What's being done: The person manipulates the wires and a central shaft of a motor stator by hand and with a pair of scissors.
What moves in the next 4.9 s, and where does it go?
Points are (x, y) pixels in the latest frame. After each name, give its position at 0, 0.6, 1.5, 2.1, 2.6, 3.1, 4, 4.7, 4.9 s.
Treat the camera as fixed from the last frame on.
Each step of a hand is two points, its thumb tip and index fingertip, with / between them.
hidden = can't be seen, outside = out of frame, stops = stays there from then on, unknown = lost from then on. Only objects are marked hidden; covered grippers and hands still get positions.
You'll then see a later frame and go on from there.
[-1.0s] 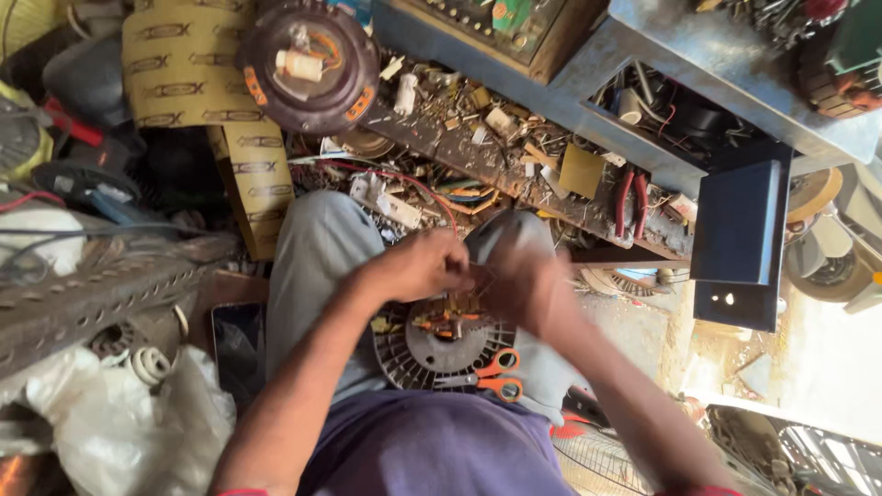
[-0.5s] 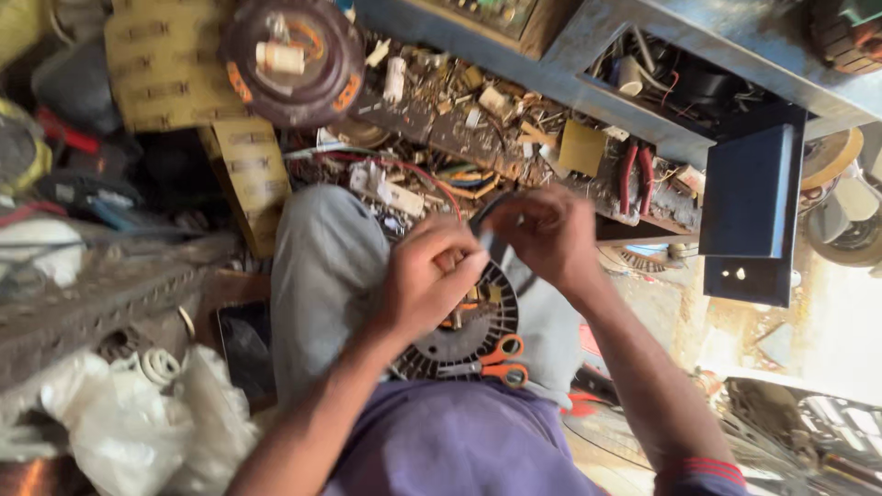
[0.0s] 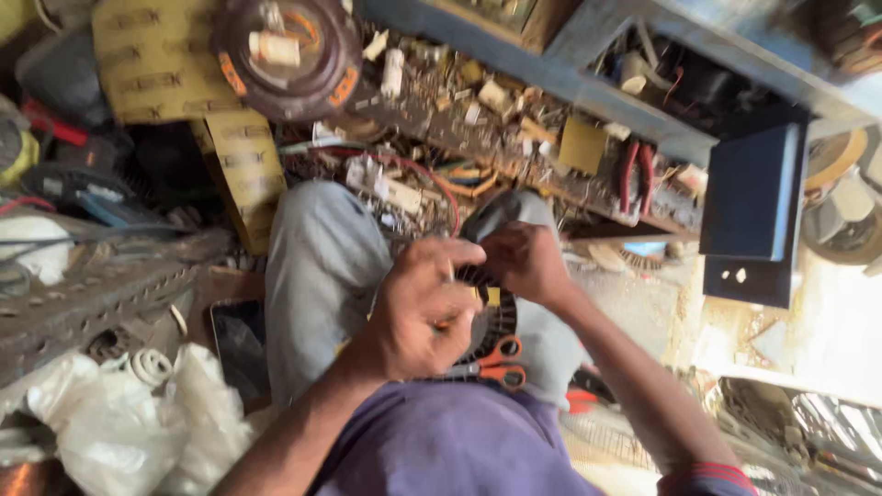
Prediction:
motor stator with copper coils and central shaft: (471, 299) (466, 296) (450, 305) (446, 291) (446, 309) (466, 302) (449, 304) (458, 314) (469, 309)
thin copper wire strand: (482, 256) (475, 248) (497, 290) (491, 282) (480, 239) (485, 241) (475, 342) (511, 317) (484, 259)
left hand: (464, 307)/(468, 306) (457, 300)/(459, 293) (435, 266)/(436, 265) (431, 265)/(436, 259) (477, 272)/(456, 255) (470, 271)/(467, 268) (446, 262)/(450, 252) (456, 326)/(455, 317) (468, 290)/(468, 288)
right hand: (490, 258)/(485, 251) (483, 253)/(480, 242) (487, 338)/(481, 338) (471, 336)/(472, 338) (496, 229)/(493, 224) (483, 228)/(484, 222) (486, 374)/(487, 370) (536, 325)/(523, 316) (482, 249)/(482, 239)

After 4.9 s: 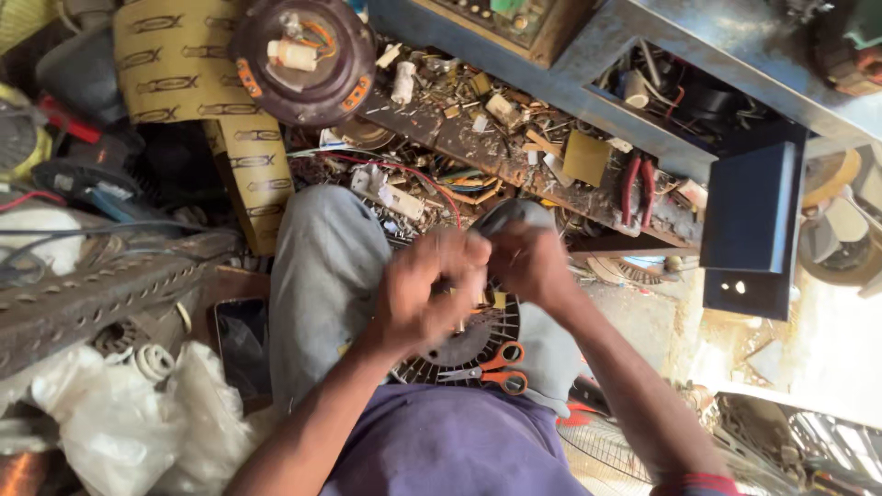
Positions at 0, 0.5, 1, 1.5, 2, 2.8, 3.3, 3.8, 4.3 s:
motor stator with copper coils and central shaft: (474, 303) (477, 298) (468, 299) (455, 292) (457, 301) (462, 297) (476, 291) (472, 294) (451, 315)
thin copper wire strand: (489, 256) (499, 261) (518, 308) (478, 313) (482, 222) (483, 203) (489, 257) (507, 311) (474, 294)
left hand: (474, 284)/(474, 282) (477, 318)/(465, 320) (460, 317)/(452, 319) (450, 270)/(448, 266) (483, 238)/(470, 229) (463, 240)/(458, 235) (467, 305)/(462, 295) (467, 313)/(475, 308) (462, 286)/(464, 277)
right hand: (486, 248)/(487, 237) (506, 269)/(504, 257) (526, 338)/(510, 321) (487, 322)/(489, 321) (505, 212)/(505, 210) (494, 192)/(505, 188) (489, 261)/(486, 248) (523, 340)/(509, 334) (483, 328)/(489, 319)

